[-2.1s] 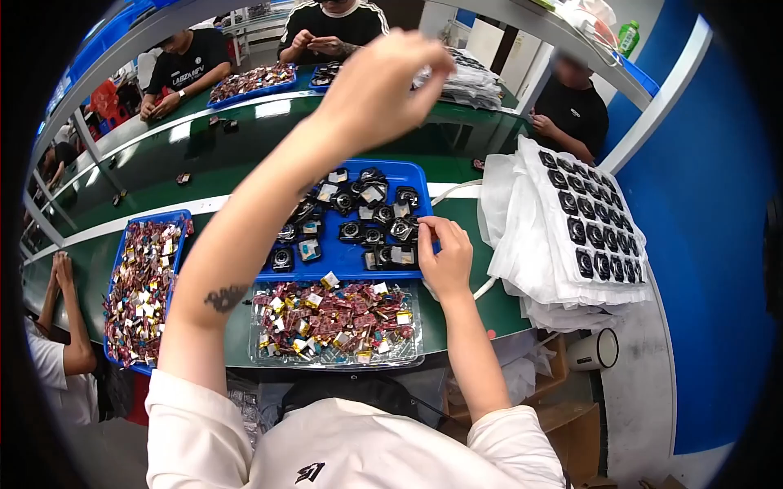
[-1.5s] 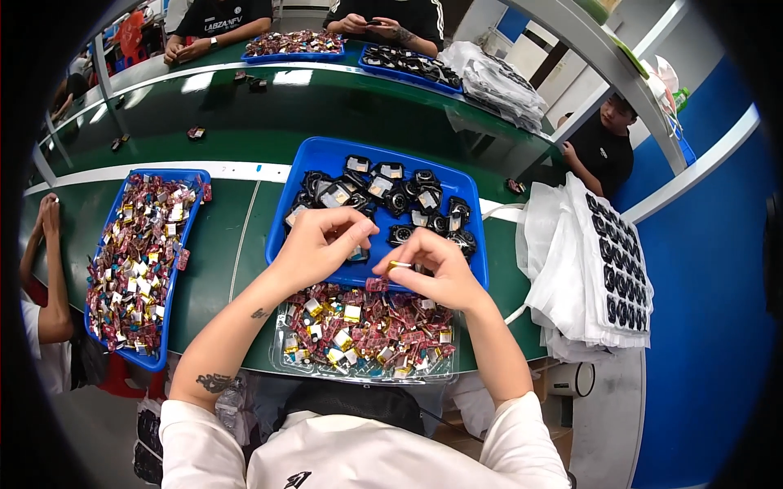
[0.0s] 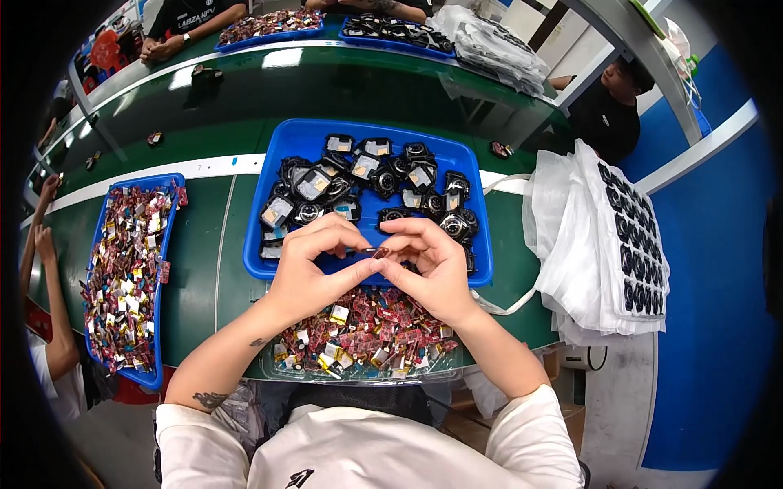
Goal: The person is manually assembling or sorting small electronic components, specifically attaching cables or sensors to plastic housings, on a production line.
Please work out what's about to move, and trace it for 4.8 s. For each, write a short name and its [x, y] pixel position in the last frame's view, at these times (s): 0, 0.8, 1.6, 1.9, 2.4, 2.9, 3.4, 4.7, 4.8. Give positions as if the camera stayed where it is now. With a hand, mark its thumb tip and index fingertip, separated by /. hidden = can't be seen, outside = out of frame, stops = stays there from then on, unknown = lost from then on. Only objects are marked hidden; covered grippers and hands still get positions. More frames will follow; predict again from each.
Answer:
red circuit board with battery: [373, 253] [365, 266] [363, 272] [345, 267] [347, 268] [352, 280] [301, 222] [304, 219] [308, 218]
black plastic watch housing: hidden hidden hidden hidden hidden hidden [363, 186] [337, 202] [341, 199]
left hand: [375, 266]/[365, 250] [370, 279]/[373, 262] [376, 276]/[374, 270] [363, 290]/[370, 283] [371, 293]/[374, 290] [371, 305]/[373, 300] [328, 210]/[329, 212] [319, 206]/[325, 202] [324, 207]/[327, 200]
right hand: [381, 266]/[383, 225] [388, 261]/[377, 241] [397, 252]/[395, 258] [389, 239]/[400, 247] [319, 192]/[326, 164] [343, 239]/[330, 201] [350, 187]/[347, 164] [331, 200]/[330, 184] [336, 194]/[335, 181]

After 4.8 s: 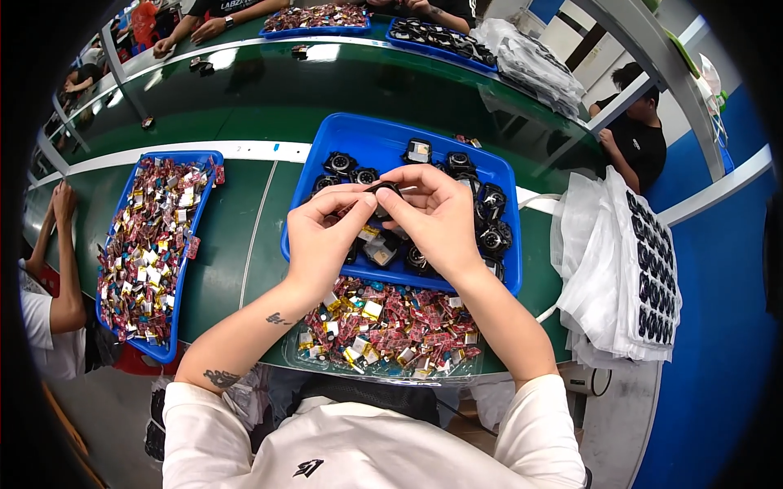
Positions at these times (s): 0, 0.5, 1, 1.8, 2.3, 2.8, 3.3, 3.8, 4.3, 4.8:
red circuit board with battery: [347, 213] [379, 195] [373, 193] [259, 119] stops
black plastic watch housing: [383, 198] [402, 190] [387, 188] [270, 116] stops
red circuit board with battery: hidden hidden hidden hidden [424, 323] [445, 291] [457, 244] [462, 202] [429, 182] [408, 171]
left hand: [369, 203]/[371, 197] [369, 205]/[376, 201] [374, 198]/[369, 184] [259, 107]/[252, 109] [407, 330]/[425, 312] [420, 269]/[416, 263] [455, 223]/[448, 230] [448, 182]/[436, 178] [451, 190]/[438, 185] [442, 181]/[441, 179]
right hand: [383, 192]/[382, 179] [394, 183]/[410, 175] [386, 189]/[410, 185] [461, 150]/[461, 142] [441, 178]/[435, 168] [437, 222]/[440, 206] [474, 245]/[477, 234] [478, 199]/[476, 196] [471, 184]/[468, 163] [483, 188]/[484, 179]

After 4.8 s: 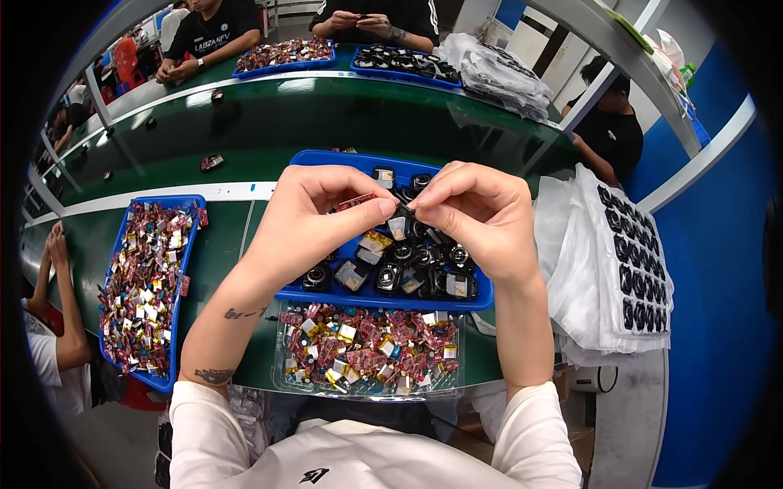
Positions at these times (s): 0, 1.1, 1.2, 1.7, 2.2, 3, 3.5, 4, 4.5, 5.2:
red circuit board with battery: [355, 203] [352, 203] [353, 202] [340, 193] [328, 195] [347, 202] [349, 206] [348, 203] [356, 204] [404, 212]
black plastic watch housing: [388, 279] [388, 279] [388, 279] [388, 279] [388, 280] [409, 186] [403, 198] [399, 201] [404, 193] [419, 180]
left hand: [388, 208]/[389, 205] [391, 206]/[389, 203] [392, 206]/[390, 202] [374, 195]/[370, 199] [370, 199]/[370, 200] [385, 199]/[384, 201] [386, 199]/[384, 201] [383, 193]/[379, 199] [386, 195]/[382, 197] [395, 220]/[393, 209]
right hand: [427, 209]/[425, 201] [429, 196]/[427, 183] [430, 198]/[425, 189] [402, 224]/[412, 223] [410, 282]/[380, 272] [411, 189]/[428, 184] [399, 205]/[394, 186] [391, 210]/[392, 191] [401, 199]/[402, 185] [441, 171]/[422, 157]

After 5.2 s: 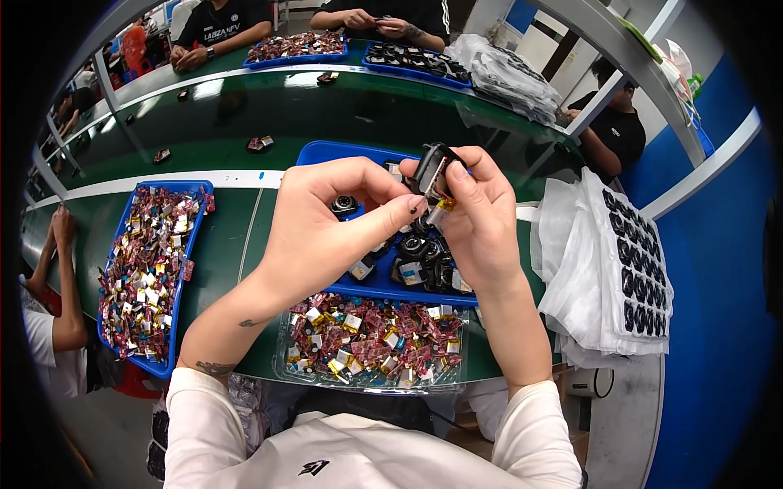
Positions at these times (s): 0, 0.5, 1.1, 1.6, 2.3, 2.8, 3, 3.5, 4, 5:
red circuit board with battery: [422, 199] [425, 175] [438, 188] [460, 197] [471, 173] [377, 119] [375, 144] [408, 158] stops
black plastic watch housing: [436, 171] [447, 170] [444, 185] [459, 190] [474, 177] [387, 122] [383, 146] [413, 159] stops
red circuit board with battery: hidden hidden hidden hidden hidden hidden hidden hidden [397, 275] [450, 197]
left hand: [411, 209]/[408, 198] [372, 289]/[391, 278] [396, 205]/[384, 196] [415, 199]/[410, 206] [411, 184]/[402, 180] [368, 114]/[360, 120] [369, 138]/[356, 134] [382, 192]/[371, 188] [389, 273]/[380, 280] [432, 213]/[441, 179]
right hand: [456, 164]/[438, 150] [448, 166]/[449, 148] [439, 176]/[435, 157] [433, 187]/[437, 169] [433, 180]/[443, 165] [522, 152]/[518, 146] [511, 157]/[511, 151] [495, 162]/[491, 166] [432, 238]/[425, 227] [462, 192]/[466, 184]

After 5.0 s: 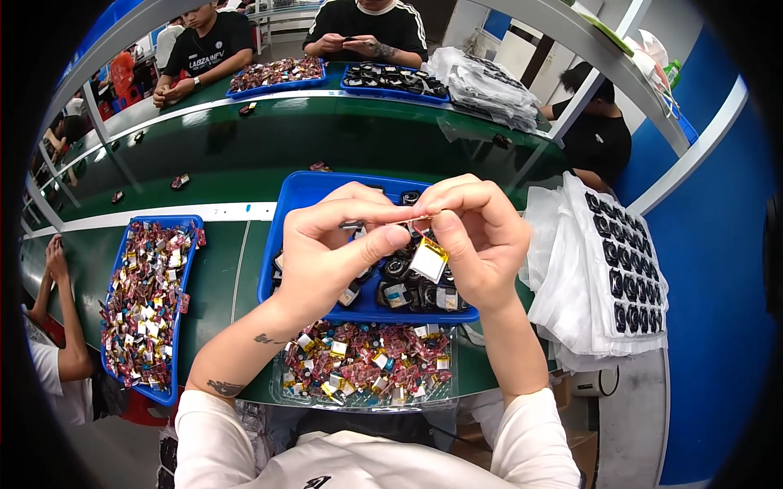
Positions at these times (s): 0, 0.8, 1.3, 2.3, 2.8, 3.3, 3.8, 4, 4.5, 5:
red circuit board with battery: [416, 225] [392, 250] [377, 228] [334, 211] [324, 213] [320, 210] [339, 221] [341, 222] [346, 222] [390, 217]
black plastic watch housing: hidden hidden hidden hidden [355, 266] [354, 257] [381, 217] [380, 217] [381, 216] [405, 212]
left hand: [400, 242]/[407, 208] [408, 256]/[407, 247] [398, 228]/[395, 220] [368, 207]/[371, 200] [357, 209]/[355, 209] [355, 206]/[351, 207] [362, 216]/[354, 219] unknown
right hand: [427, 219]/[431, 210] [419, 226]/[406, 207] [430, 209]/[420, 208] [374, 279]/[378, 272] [354, 265]/[365, 260] [350, 264]/[357, 254] [375, 227]/[369, 199] [375, 226]/[368, 201] [383, 217]/[373, 201] [411, 198]/[408, 184]

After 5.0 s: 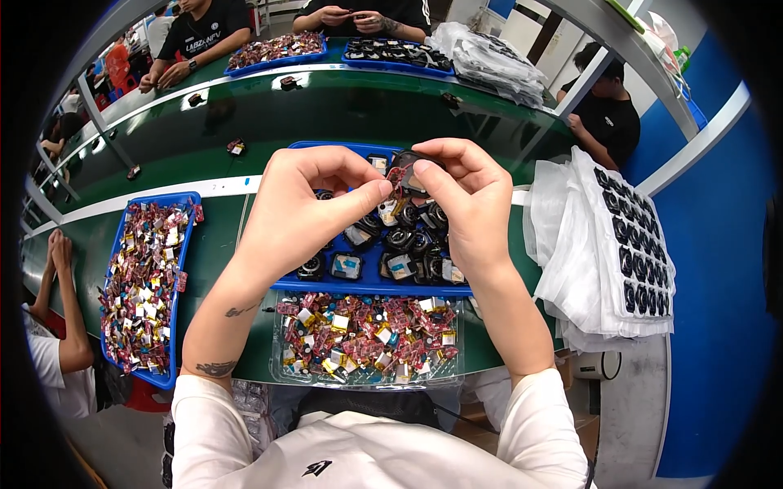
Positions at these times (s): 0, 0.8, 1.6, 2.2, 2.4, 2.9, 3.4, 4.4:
red circuit board with battery: [396, 178] [410, 116] [379, 128] [356, 137] stops
black plastic watch housing: [412, 174] [426, 123] [390, 131] [362, 138] stops
red circuit board with battery: hidden hidden hidden [382, 251] [397, 237] [414, 202] [361, 194] [365, 209]
left hand: [383, 190]/[376, 188] [395, 115]/[392, 113] [399, 171]/[386, 171] [367, 247]/[352, 255] [387, 222]/[379, 237] [407, 219]/[417, 180] [354, 172]/[357, 172] [400, 209]/[394, 207]
right hand: [417, 161]/[415, 147] [464, 142]/[464, 124] [516, 145]/[507, 138] [412, 238]/[407, 223] [419, 231]/[427, 220] [438, 189]/[448, 181] [419, 201]/[428, 187] [423, 179]/[421, 200]

